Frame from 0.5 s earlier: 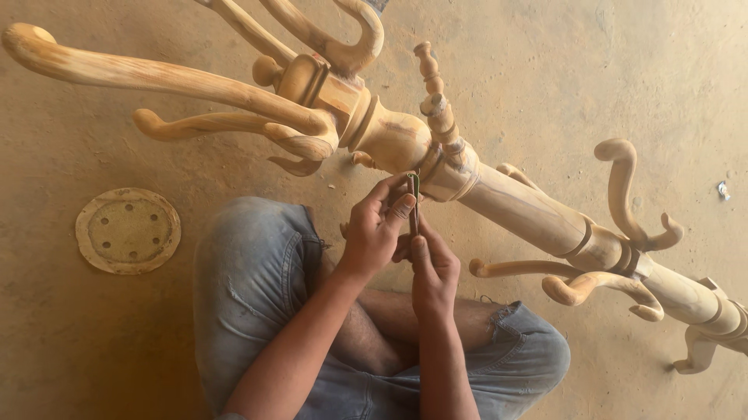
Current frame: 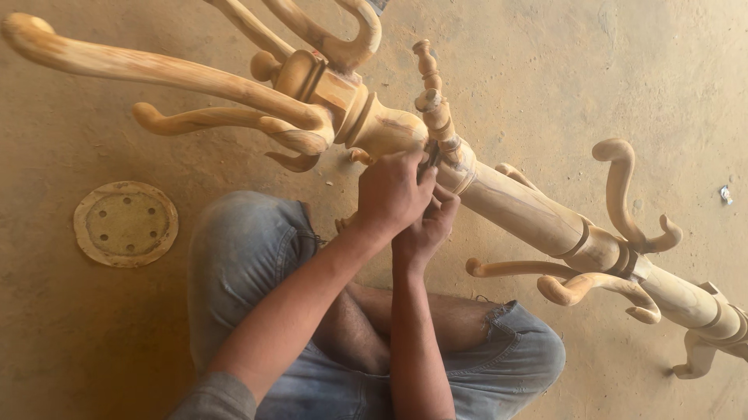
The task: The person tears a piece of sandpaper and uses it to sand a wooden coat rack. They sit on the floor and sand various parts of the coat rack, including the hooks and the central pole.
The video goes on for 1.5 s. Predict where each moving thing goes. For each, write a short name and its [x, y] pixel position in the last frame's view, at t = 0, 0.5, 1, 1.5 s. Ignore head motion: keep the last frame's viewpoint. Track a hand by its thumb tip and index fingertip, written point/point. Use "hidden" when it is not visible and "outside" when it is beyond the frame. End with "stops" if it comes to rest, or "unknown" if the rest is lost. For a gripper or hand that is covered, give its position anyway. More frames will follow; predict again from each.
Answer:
left hand: [441, 163]/[427, 160] [434, 153]/[429, 147] [412, 134]/[405, 112] [414, 143]/[408, 111]
right hand: [410, 183]/[431, 180] [408, 176]/[429, 182] [419, 175]/[424, 183] [407, 207]/[411, 217]

